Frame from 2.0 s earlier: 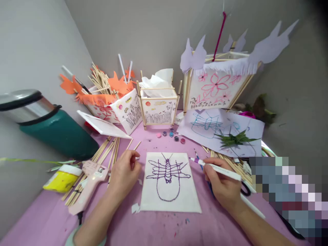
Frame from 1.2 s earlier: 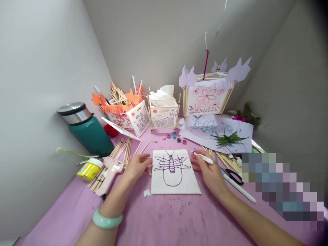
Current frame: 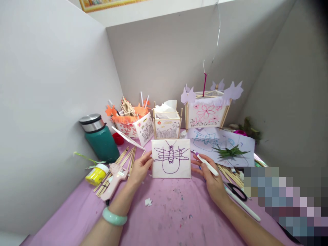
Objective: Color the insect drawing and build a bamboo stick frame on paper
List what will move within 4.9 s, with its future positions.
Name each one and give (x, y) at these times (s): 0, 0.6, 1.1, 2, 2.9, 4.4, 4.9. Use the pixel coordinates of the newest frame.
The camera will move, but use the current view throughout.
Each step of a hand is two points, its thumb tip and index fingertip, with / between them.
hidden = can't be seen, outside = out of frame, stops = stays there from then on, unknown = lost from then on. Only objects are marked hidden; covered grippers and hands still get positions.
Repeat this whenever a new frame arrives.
white marker with purple tip: (206, 163) (206, 164) (206, 165) (187, 165) (184, 166) stops
left hand: (154, 159)/(153, 150) (156, 169)/(155, 154) (158, 170)/(157, 155) (159, 173)/(160, 160) stops
right hand: (203, 163)/(200, 156) (202, 164)/(199, 157) (202, 163)/(201, 157) (179, 162)/(179, 165) (178, 165)/(177, 165) stops

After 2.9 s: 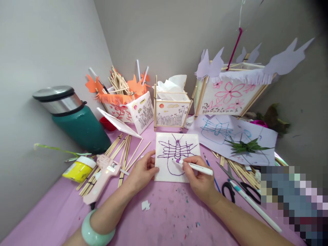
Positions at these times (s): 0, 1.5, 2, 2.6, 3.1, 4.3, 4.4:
white marker with purple tip: (194, 166) (194, 165) (194, 166) (189, 168) (193, 167) (186, 172) (191, 169)
right hand: (185, 163)/(184, 164) (186, 162)/(185, 161) (185, 163)/(184, 162) (181, 166)/(180, 167) (184, 164)/(184, 163) (178, 168)/(177, 169) (183, 164)/(182, 165)

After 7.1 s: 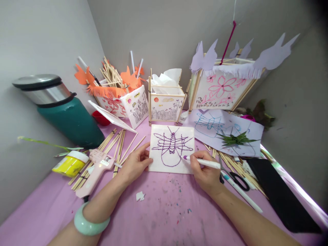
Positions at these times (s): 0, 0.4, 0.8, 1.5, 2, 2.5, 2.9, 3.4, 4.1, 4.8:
white marker with purple tip: (201, 162) (196, 159) (197, 159) (199, 162) (189, 163) (185, 162) (179, 166) (187, 163) (178, 169) (197, 160)
right hand: (192, 157)/(191, 160) (187, 155)/(186, 153) (188, 156)/(187, 156) (191, 158)/(192, 163) (181, 162)/(181, 157) (178, 161)/(177, 157) (173, 166)/(171, 162) (178, 161)/(178, 157) (172, 169)/(169, 164) (188, 157)/(187, 155)

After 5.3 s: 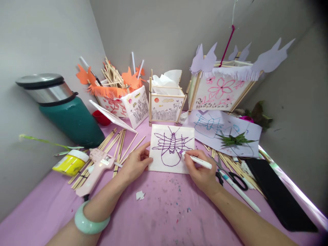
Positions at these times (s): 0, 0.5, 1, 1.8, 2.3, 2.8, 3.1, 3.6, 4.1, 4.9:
white paper panel with purple insect drawing: (172, 148) (172, 148) (172, 149) (172, 152) (171, 156) (170, 157) (170, 158) (171, 166) stops
white marker with purple tip: (196, 159) (198, 161) (208, 156) (204, 151) (204, 150) (203, 150) (206, 150) (202, 152) (201, 152) (199, 151)
left hand: (153, 159)/(155, 143) (153, 159)/(154, 142) (153, 159)/(155, 142) (154, 151)/(151, 140) (153, 150)/(154, 143) (153, 152)/(154, 142) (152, 153)/(155, 143) (150, 158)/(155, 156) (151, 156)/(153, 152) (149, 152)/(150, 148)
right hand: (187, 156)/(186, 156) (190, 158)/(190, 162) (197, 152)/(196, 149) (198, 148)/(199, 138) (197, 148)/(197, 139) (197, 147)/(196, 139) (198, 147)/(197, 140) (196, 150)/(194, 142) (195, 149)/(193, 143) (193, 148)/(192, 143)

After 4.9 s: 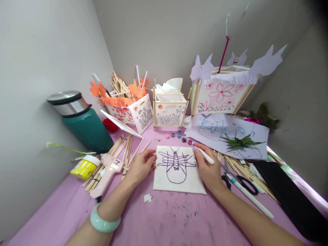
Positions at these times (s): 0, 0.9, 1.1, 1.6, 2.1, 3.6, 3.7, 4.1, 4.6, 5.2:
white marker with purple tip: (203, 154) (214, 150) (203, 162) (171, 181) (208, 154) (208, 150) (211, 150) (211, 153) (206, 155) (205, 153)
right hand: (198, 151)/(196, 146) (207, 146)/(207, 145) (195, 159)/(192, 151) (172, 185)/(160, 172) (202, 153)/(197, 148) (201, 148)/(201, 146) (203, 147)/(203, 148) (203, 149)/(203, 155) (199, 152)/(199, 157) (198, 151)/(198, 156)

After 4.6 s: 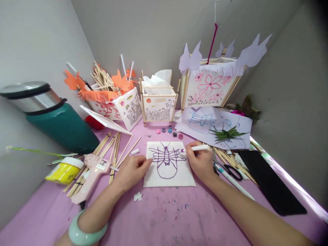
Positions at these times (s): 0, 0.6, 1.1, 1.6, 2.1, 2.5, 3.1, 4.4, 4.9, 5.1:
left hand: (152, 159)/(142, 173) (154, 163)/(144, 174) (154, 165)/(145, 177) (154, 166)/(145, 177) (154, 166)/(144, 177) (154, 166)/(145, 177) (154, 166)/(146, 177) (157, 173)/(147, 182) stops

